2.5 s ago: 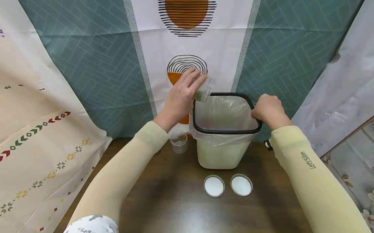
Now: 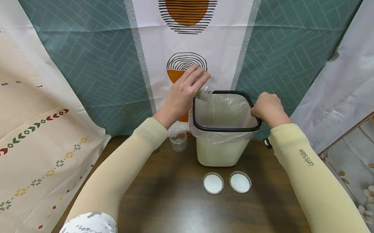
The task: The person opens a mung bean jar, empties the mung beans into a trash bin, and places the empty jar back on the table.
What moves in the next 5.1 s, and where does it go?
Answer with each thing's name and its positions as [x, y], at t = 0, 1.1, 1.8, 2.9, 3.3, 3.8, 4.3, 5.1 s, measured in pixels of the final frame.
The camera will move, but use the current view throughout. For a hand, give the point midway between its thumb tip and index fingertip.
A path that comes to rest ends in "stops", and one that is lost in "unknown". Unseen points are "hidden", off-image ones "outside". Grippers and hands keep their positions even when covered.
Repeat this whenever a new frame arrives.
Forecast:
clear plastic mung bean jar: [203, 86] [206, 88] [208, 90] [207, 91] [204, 90] [177, 94] [163, 117] [168, 149]
left hand: [202, 78] [206, 81] [208, 83] [205, 85] [200, 88] [177, 95] [161, 117] [166, 151]

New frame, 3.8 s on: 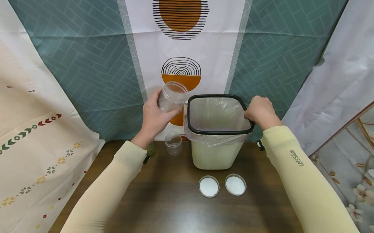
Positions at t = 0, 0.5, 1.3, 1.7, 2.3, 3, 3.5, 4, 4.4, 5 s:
clear plastic mung bean jar: [172, 98] [157, 120] [163, 153] [169, 158] stops
small clear mung bean jar: [150, 149] [150, 149] [150, 149] [150, 149] [150, 149] [150, 149] [150, 149] [150, 149] [150, 149] [146, 142]
left hand: [172, 98] [156, 120] [161, 154] [167, 159] [168, 161] [163, 154] [162, 144] [160, 148] [143, 146] [141, 142]
right hand: [249, 116] [250, 115] [248, 115] [248, 114] [248, 115] [244, 106] [233, 120] [215, 162] [211, 177] [211, 179]

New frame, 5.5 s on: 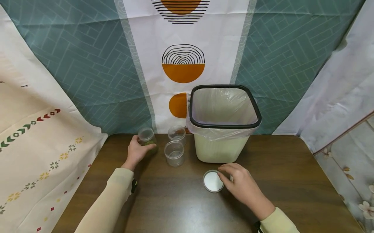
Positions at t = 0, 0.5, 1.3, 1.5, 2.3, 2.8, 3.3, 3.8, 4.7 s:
small clear mung bean jar: [147, 140] [147, 152] [195, 159] [200, 161] [206, 166] [204, 166] [205, 167] [208, 175] [202, 167]
clear plastic jar lid: [146, 134] [145, 144] [203, 152] [210, 154] [217, 155] [214, 157] [216, 158] [215, 166] [213, 162]
left hand: [147, 141] [146, 151] [196, 157] [202, 158] [206, 166] [206, 166] [207, 171] [207, 183] [203, 169]
right hand: [217, 172] [218, 163] [212, 148] [208, 154] [210, 158] [212, 163] [209, 162] [206, 167] [205, 163]

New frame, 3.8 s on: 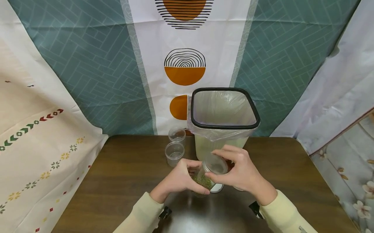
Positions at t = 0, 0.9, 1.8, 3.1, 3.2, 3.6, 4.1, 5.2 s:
small clear mung bean jar: [209, 173] [203, 166] [202, 167] [201, 167] [201, 167] [201, 167] [200, 168] [189, 161]
clear plastic jar lid: [216, 164] [214, 161] [215, 163] [215, 163] [215, 163] [215, 164] [215, 164] [253, 160]
left hand: [208, 181] [204, 168] [202, 167] [201, 169] [201, 168] [200, 169] [200, 169] [189, 163]
right hand: [208, 165] [207, 162] [209, 163] [210, 162] [210, 160] [209, 163] [208, 165] [247, 161]

